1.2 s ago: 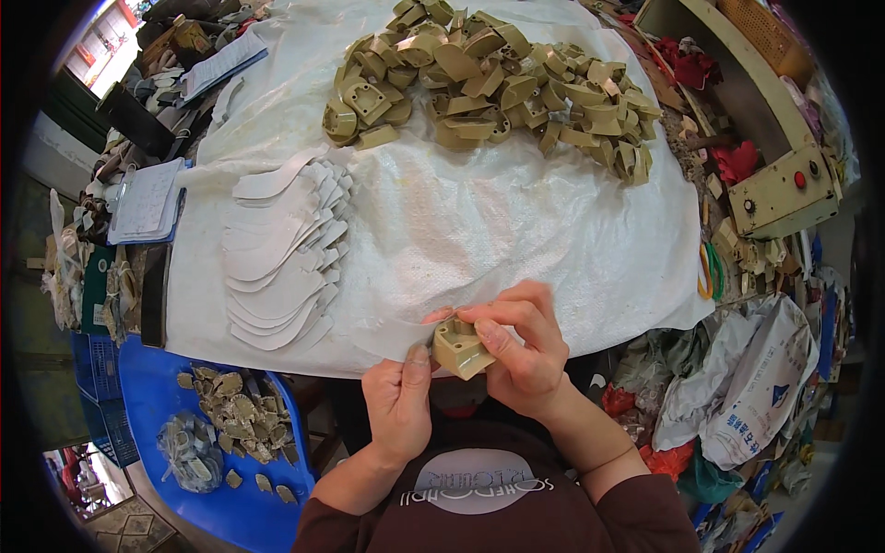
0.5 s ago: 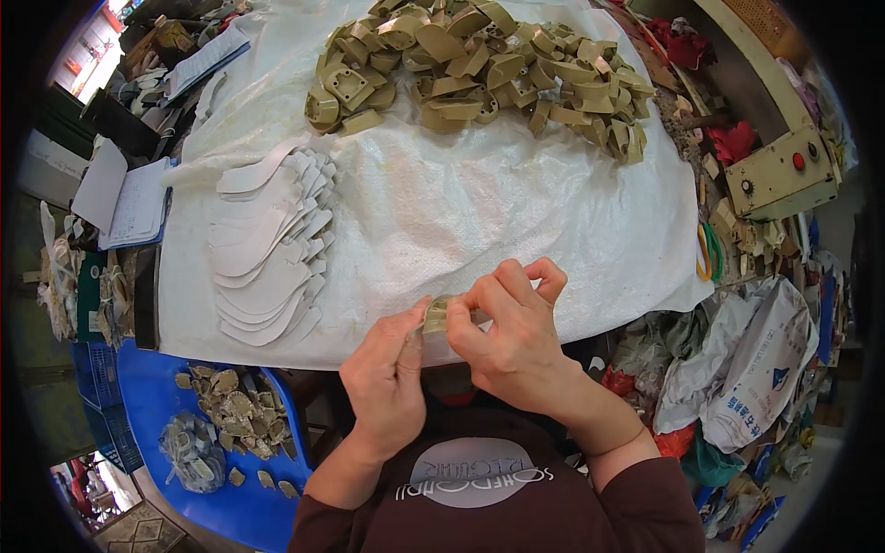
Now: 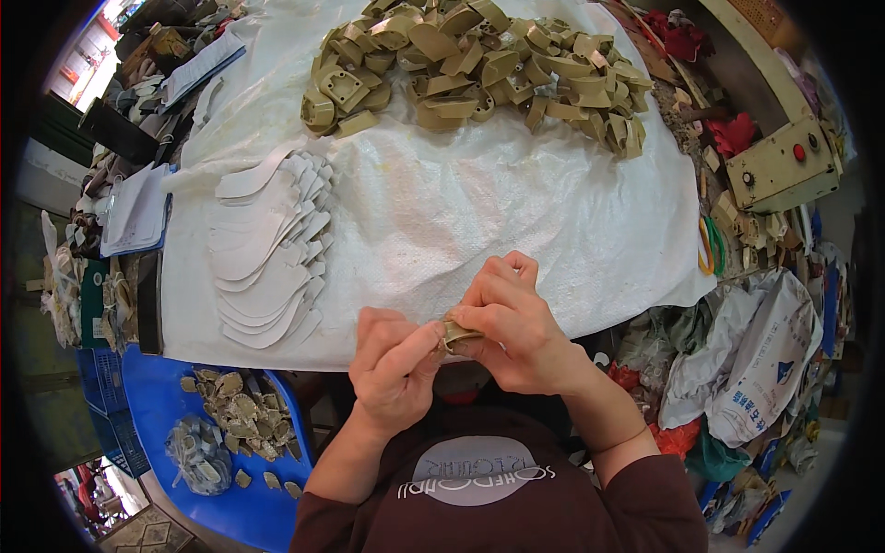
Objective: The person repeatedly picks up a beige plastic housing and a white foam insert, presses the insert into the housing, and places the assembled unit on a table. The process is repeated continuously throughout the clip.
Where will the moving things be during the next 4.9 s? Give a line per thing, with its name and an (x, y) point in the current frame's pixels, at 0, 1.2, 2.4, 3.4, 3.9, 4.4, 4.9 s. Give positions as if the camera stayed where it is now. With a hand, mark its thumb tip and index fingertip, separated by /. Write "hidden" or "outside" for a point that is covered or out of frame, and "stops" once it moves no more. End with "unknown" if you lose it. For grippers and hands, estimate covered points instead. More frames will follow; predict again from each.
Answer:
beige plastic housing with shiny wrap: (460, 335) (459, 333) (461, 332) (451, 345) (464, 367) (434, 336) (455, 332)
left hand: (446, 345)/(435, 328) (453, 355)/(454, 359) (456, 339)/(447, 325) (443, 343)/(435, 284) (437, 357)/(428, 282) (401, 328)/(400, 275) (474, 360)/(412, 276)
right hand: (462, 349)/(454, 335) (506, 319)/(471, 314) (467, 331)/(469, 315) (456, 370)/(452, 311) (450, 345)/(439, 345) (459, 343)/(429, 294) (451, 342)/(457, 302)

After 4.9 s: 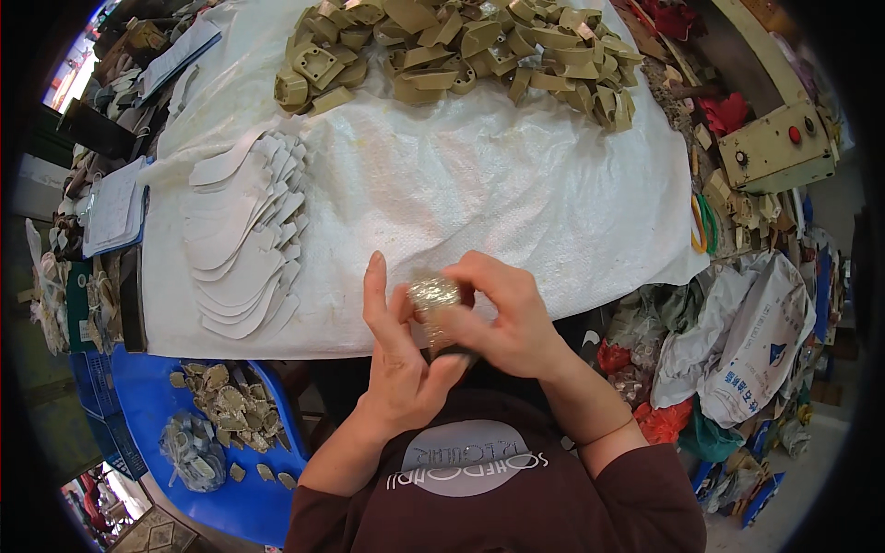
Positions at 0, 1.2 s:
left hand: (459, 342)/(390, 254) (453, 308)/(420, 290)
right hand: (432, 324)/(438, 281) (459, 273)/(431, 262)

